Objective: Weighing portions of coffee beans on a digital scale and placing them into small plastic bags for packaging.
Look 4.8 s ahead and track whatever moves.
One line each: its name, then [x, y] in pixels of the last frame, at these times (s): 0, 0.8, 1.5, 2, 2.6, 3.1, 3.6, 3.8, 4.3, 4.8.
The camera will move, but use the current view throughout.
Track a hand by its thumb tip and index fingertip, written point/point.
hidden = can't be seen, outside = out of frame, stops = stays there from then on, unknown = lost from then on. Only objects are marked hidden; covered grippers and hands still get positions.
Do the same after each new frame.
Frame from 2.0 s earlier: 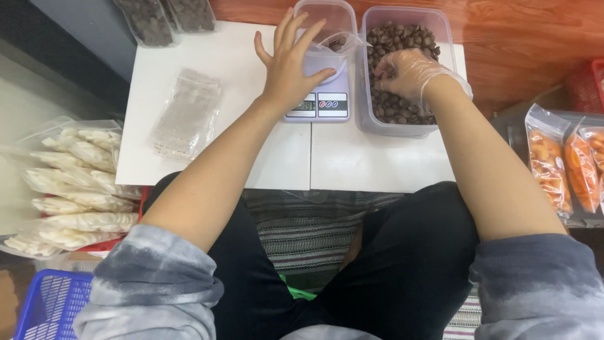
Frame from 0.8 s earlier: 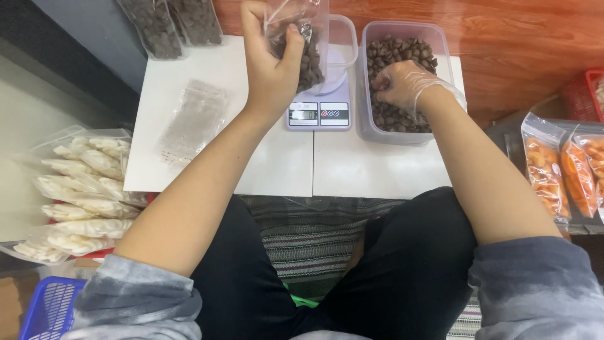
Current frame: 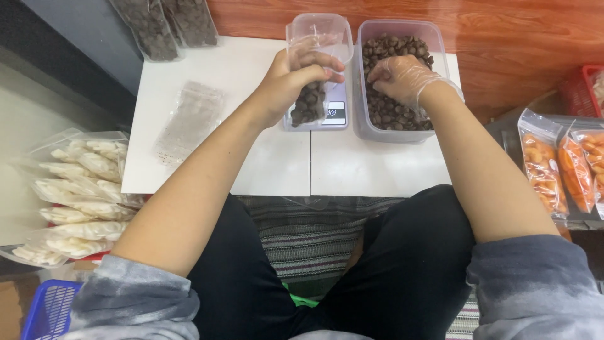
small clear zip bag of coffee beans: [311, 90] [310, 93] [311, 107] [328, 56] [326, 49] [326, 54] [327, 57] [327, 57] [327, 57] [334, 61]
left hand: [328, 73]/[332, 70] [349, 97]/[327, 85] [350, 105]/[348, 84] [300, 22]/outside [307, 87]/[290, 27] [311, 92]/[295, 32] [306, 92]/[288, 29] [305, 91]/[286, 29] [319, 82]/[308, 27] [323, 53]/[332, 59]
right hand: [379, 82]/[370, 83] [363, 41]/[367, 32] [375, 72]/[339, 68] [369, 31]/[370, 26] [351, 51]/[343, 49] [365, 53]/[349, 57] [381, 39]/[390, 57] [384, 40]/[392, 56] [390, 56]/[378, 53] [383, 60]/[372, 59]

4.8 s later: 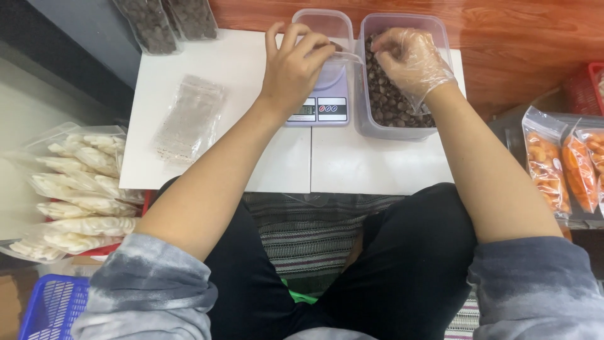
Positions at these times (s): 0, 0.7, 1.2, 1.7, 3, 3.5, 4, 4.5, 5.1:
small clear zip bag of coffee beans: [334, 55] [316, 80] [268, 135] [278, 140] [280, 124] [279, 125] [282, 118] [276, 121] [277, 121]
left hand: [323, 46]/[332, 52] [320, 42]/[310, 48] [276, 101]/[275, 98] [276, 102]/[281, 98] [289, 74]/[287, 85] [291, 80]/[286, 91] [291, 84]/[287, 86] [287, 81]/[284, 82] [290, 83]/[290, 84]
right hand: [384, 54]/[373, 53] [372, 54]/[356, 59] [299, 110]/[298, 117] [303, 105]/[301, 117] [299, 79]/[292, 77] [297, 85]/[294, 86] stops

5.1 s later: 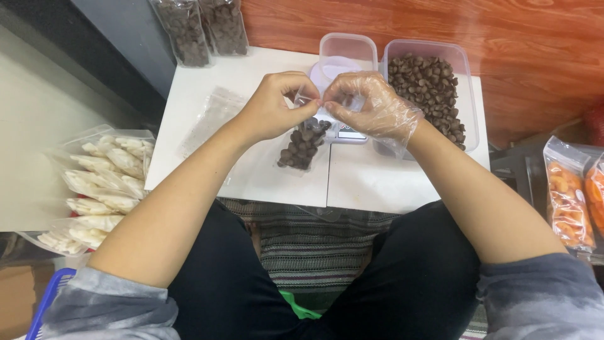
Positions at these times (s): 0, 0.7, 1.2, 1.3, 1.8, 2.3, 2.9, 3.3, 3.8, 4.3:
small clear zip bag of coffee beans: [305, 137] [307, 133] [310, 135] [312, 134] [313, 131] [291, 121] [294, 119] [291, 120] [292, 123] [294, 130]
left hand: [320, 102]/[320, 103] [320, 104]/[319, 104] [320, 106]/[325, 105] [323, 104]/[327, 104] [322, 100]/[321, 105] [295, 78]/[335, 116] [310, 76]/[324, 94] [301, 75]/[338, 91] [298, 64]/[337, 104] [318, 99]/[341, 104]
right hand: [327, 109]/[322, 108] [330, 105]/[324, 106] [331, 105]/[324, 107] [332, 105]/[327, 108] [336, 97]/[337, 108] [330, 89]/[327, 89] [322, 90]/[315, 62] [325, 84]/[318, 62] [325, 80]/[317, 65] [323, 93]/[325, 90]

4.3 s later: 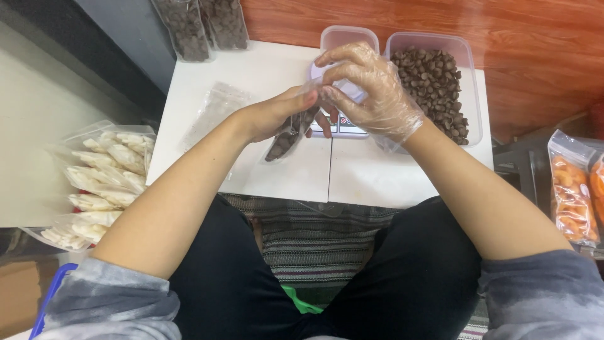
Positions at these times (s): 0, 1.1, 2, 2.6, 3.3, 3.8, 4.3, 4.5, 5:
small clear zip bag of coffee beans: [294, 125] [307, 136] [312, 129] [292, 122] [327, 83] [351, 57] [356, 62] stops
left hand: [318, 92]/[342, 97] [317, 100]/[295, 107] [290, 96]/[273, 100] [327, 124]/[324, 108] [318, 118]/[319, 102] [312, 133]/[309, 119] [309, 140]/[304, 128] [312, 148]/[306, 132] [466, 277]/[424, 259]
right hand: [323, 86]/[325, 83] [314, 101]/[313, 98] [322, 108]/[324, 112] [323, 109]/[322, 110] unknown

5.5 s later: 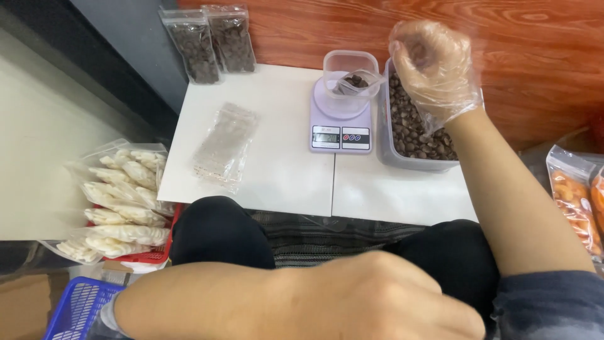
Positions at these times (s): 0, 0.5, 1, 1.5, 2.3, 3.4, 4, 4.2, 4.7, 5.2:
small clear zip bag of coffee beans: [355, 84] [355, 84] [350, 81] [340, 70] [314, 92] [331, 102] [339, 103] [339, 104] [343, 129] [356, 130]
handful of coffee beans: hidden hidden hidden hidden hidden hidden [420, 100] [420, 97] [422, 91] [391, 83]
left hand: outside [351, 91]/[331, 96] [317, 103]/[310, 85] [362, 108]/[321, 43] [333, 98]/[319, 55] [343, 117]/[339, 68] [354, 111]/[349, 65] [356, 108]/[343, 59] [370, 126]/[355, 99] [377, 140]/[364, 111]
right hand: [400, 41]/[394, 40] [392, 45]/[377, 56] [366, 100]/[359, 79] [362, 74]/[352, 56] [407, 145]/[397, 103] [411, 107]/[396, 108] [412, 75]/[413, 98] [417, 71]/[410, 86] [420, 56]/[431, 84] [390, 56]/[383, 54]

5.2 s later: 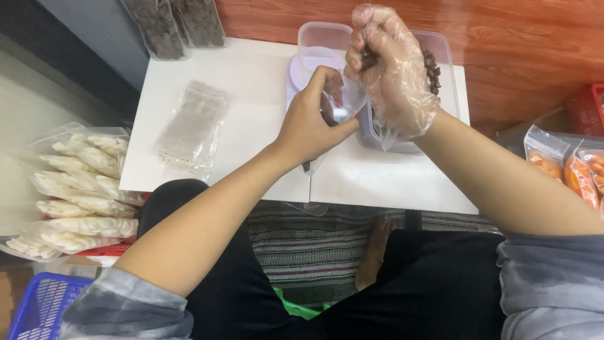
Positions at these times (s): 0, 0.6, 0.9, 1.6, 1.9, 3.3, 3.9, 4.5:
small clear zip bag of coffee beans: [331, 111] [332, 112] [331, 109] [307, 93] [308, 91] [331, 110] [331, 110] [329, 103]
handful of coffee beans: [369, 59] [357, 77] hidden hidden hidden hidden hidden hidden
handful of coffee beans: hidden hidden hidden hidden hidden [378, 48] [368, 58] hidden
left hand: [354, 122]/[340, 90] [356, 121]/[345, 80] [356, 115]/[343, 83] [338, 77]/[321, 43] [338, 77]/[321, 41] [359, 116]/[343, 85] [361, 113]/[346, 81] [358, 107]/[344, 74]
right hand: [368, 27]/[360, 24] [400, 11]/[360, 40] [413, 4]/[375, 19] [388, 106]/[382, 82] [386, 90]/[378, 87] [378, 14]/[374, 35] [402, 13]/[355, 58] [399, 15]/[343, 41]

